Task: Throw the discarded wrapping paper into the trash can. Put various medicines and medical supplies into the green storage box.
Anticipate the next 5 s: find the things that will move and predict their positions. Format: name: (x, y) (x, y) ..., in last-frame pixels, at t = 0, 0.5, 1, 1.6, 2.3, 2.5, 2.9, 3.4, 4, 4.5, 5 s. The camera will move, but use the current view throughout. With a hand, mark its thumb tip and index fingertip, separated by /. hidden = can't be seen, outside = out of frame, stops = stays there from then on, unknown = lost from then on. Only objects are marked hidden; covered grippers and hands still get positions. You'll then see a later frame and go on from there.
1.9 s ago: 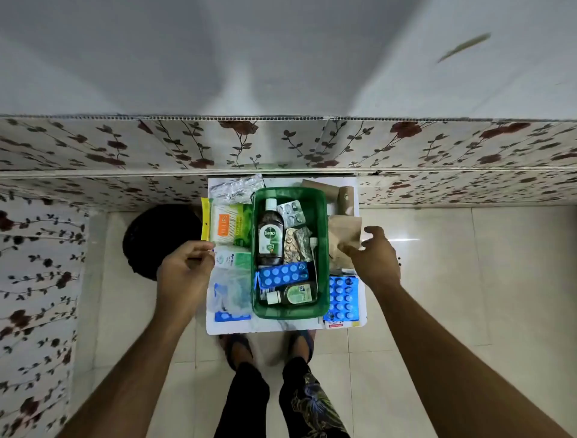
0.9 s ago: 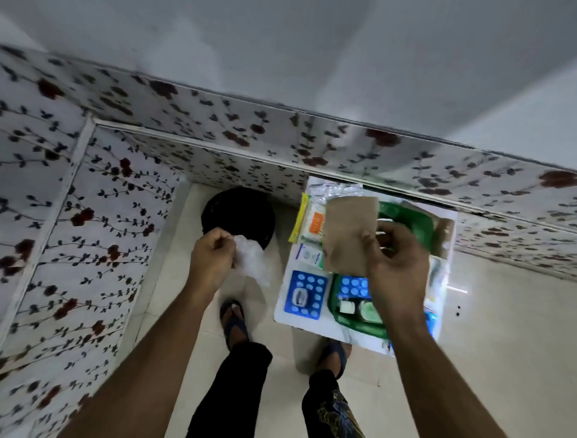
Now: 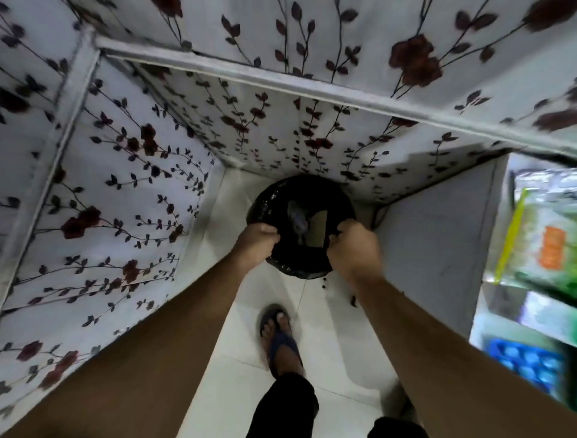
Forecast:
clear plastic wrapper: (297, 219) hidden hidden hidden hidden hidden hidden (495, 274) hidden hidden hidden
small white and green medicine carton: (550, 318) (550, 318) (549, 317) outside outside stops
small petroleum jelly jar: (543, 408) (543, 408) (543, 408) (543, 408) (543, 408) (543, 408) (543, 408) (555, 412) (569, 411) outside outside
left hand: (277, 238)/(280, 236) (418, 287)/(439, 277) (552, 345)/(558, 284) outside outside outside outside outside/(567, 366) outside/(576, 390) outside outside
right hand: (337, 240)/(339, 237) outside outside outside outside outside outside outside outside outside outside

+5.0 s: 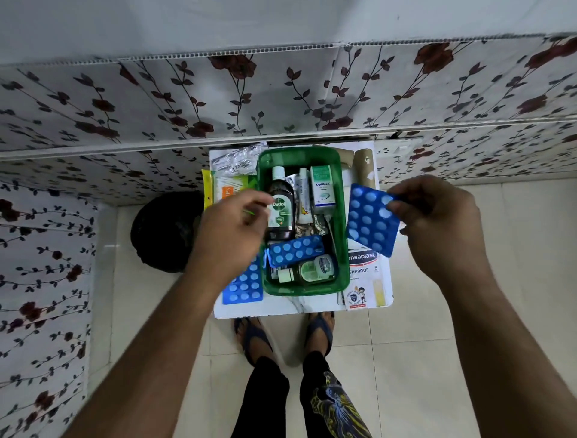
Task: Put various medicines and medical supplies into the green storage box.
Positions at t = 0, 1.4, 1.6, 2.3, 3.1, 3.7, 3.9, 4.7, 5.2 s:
blue pill blister pack: (373, 219) (271, 258) stops
blue pill blister pack: (244, 283) (238, 277) (240, 279) (296, 246) (291, 253) stops
white gauze roll: hidden (354, 214) (353, 213) (369, 195) (297, 189) stops
yellow-green cotton swab packet: (228, 190) (228, 190) (228, 190) (228, 190) (228, 190) (228, 190) (230, 195) (204, 178) (308, 178)
brown bandage roll with white marks: (363, 167) (363, 167) (363, 167) (363, 167) (363, 167) (363, 167) (361, 167) (368, 171) (377, 193)
left hand: (256, 212)/(269, 203) (241, 272)/(219, 262) (238, 274)/(217, 269) (277, 232)/(282, 221) (229, 205)/(238, 194) (211, 211)/(220, 203) (204, 202)/(192, 188) (161, 161)/(159, 157) (298, 163)/(291, 150)
right hand: (393, 201)/(392, 195) (345, 221)/(360, 214) (344, 224)/(355, 218) (371, 204)/(379, 202) (303, 194)/(310, 181) (365, 162)/(366, 161) (361, 150)/(373, 165) (368, 171)/(375, 169) (375, 196)/(379, 192)

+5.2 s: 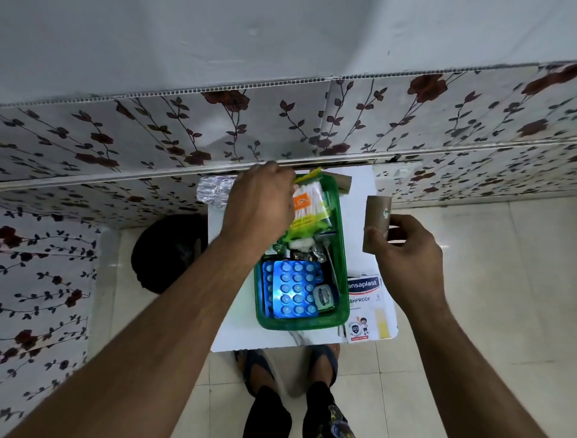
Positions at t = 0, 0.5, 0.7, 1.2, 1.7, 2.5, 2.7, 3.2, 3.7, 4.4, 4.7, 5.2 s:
brown bandage roll with white marks: (376, 224) (327, 255) (304, 266) (269, 281) stops
plain brown bandage roll: (336, 181) (336, 181) (336, 181) (336, 181) (336, 181) (353, 188) (370, 202) (383, 212) (333, 257) (289, 288) (294, 294) (294, 294)
silver foil pill strip: (216, 190) (216, 190) (216, 190) (216, 190) (217, 192) (210, 203) (299, 263) (321, 282) (319, 276) stops
left hand: (295, 192)/(288, 179) (292, 229)/(285, 190) (248, 212)/(250, 195) (228, 246)/(234, 235) (218, 211)/(204, 205) (197, 198)/(187, 181) (290, 247)/(298, 218) (301, 269)/(304, 244) (271, 229)/(276, 226) (229, 249)/(238, 244) (230, 242)/(240, 237) (276, 230)/(287, 225)
right hand: (375, 226)/(379, 221) (325, 251)/(337, 265) (299, 271)/(316, 286) (276, 288)/(277, 259) (309, 229)/(312, 214) (352, 184)/(361, 199) (375, 211)/(375, 210) (389, 220)/(389, 216) (334, 261)/(338, 270) (292, 278)/(293, 261) (325, 263)/(332, 249) (369, 301)/(394, 283)

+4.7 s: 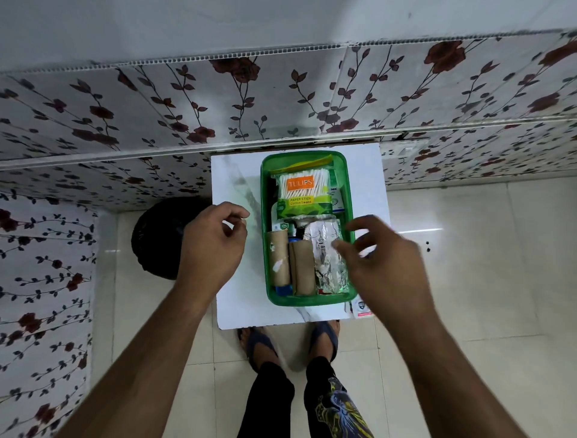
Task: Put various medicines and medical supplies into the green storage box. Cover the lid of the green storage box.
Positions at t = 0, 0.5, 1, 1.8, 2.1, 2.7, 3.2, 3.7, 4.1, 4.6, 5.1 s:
Hansaplast plaster packet: (362, 308) (377, 286) (415, 250) (305, 192) (305, 195) (295, 193) (295, 193) (295, 193) (295, 193) (295, 193) hidden
Hansaplast plaster packet: hidden hidden (372, 284) (372, 284) (371, 281) (398, 248) (312, 244) (308, 258) (308, 258) (308, 258) hidden
green storage box: (308, 228) (308, 228) (308, 228) (308, 228) (308, 228) (308, 228) (308, 228) (308, 228) (312, 228) (334, 219) (328, 231)
green lid with yellow label: hidden hidden hidden hidden hidden hidden hidden hidden hidden (226, 228) (293, 205)
left hand: (240, 220)/(249, 215) (287, 207)/(298, 202) (338, 207)/(345, 187) (297, 198)/(286, 158) (306, 211)/(289, 182) (237, 211)/(234, 192) (237, 232)/(238, 215) (243, 236)/(248, 226) (262, 241)/(264, 247) (207, 225)/(195, 235) (331, 233)/(306, 216)
right hand: (337, 240)/(344, 226) (376, 278)/(401, 260) (417, 249)/(423, 247) (394, 248)/(396, 241) (367, 276)/(382, 253) (416, 221)/(415, 213) (321, 214)/(318, 206) (344, 218)/(347, 199) (355, 237)/(354, 243) (380, 234)/(375, 238) (351, 242)/(343, 234)

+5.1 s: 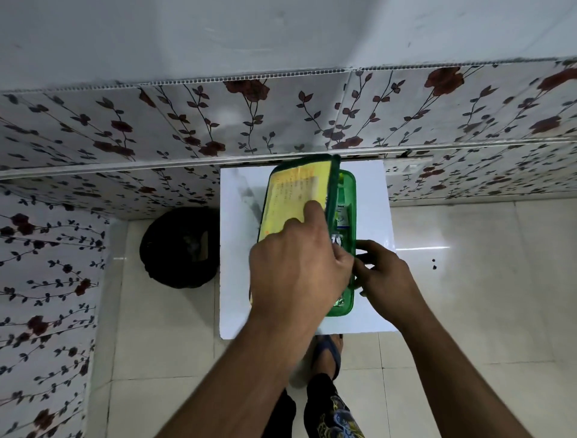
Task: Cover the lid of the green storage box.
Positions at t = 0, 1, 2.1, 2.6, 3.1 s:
green storage box: (330, 244) (314, 246) (311, 245) stops
green lid with yellow label: (296, 217) (314, 242) (311, 243) (311, 242) (309, 239)
left hand: (333, 245)/(308, 228) (290, 206)/(279, 189) (272, 165)/(276, 171) (287, 244)/(278, 235) (283, 240)/(279, 231)
right hand: (353, 255)/(346, 247) (350, 225)/(355, 210) (358, 174)/(354, 175) (343, 249)/(340, 250) (337, 243)/(337, 245)

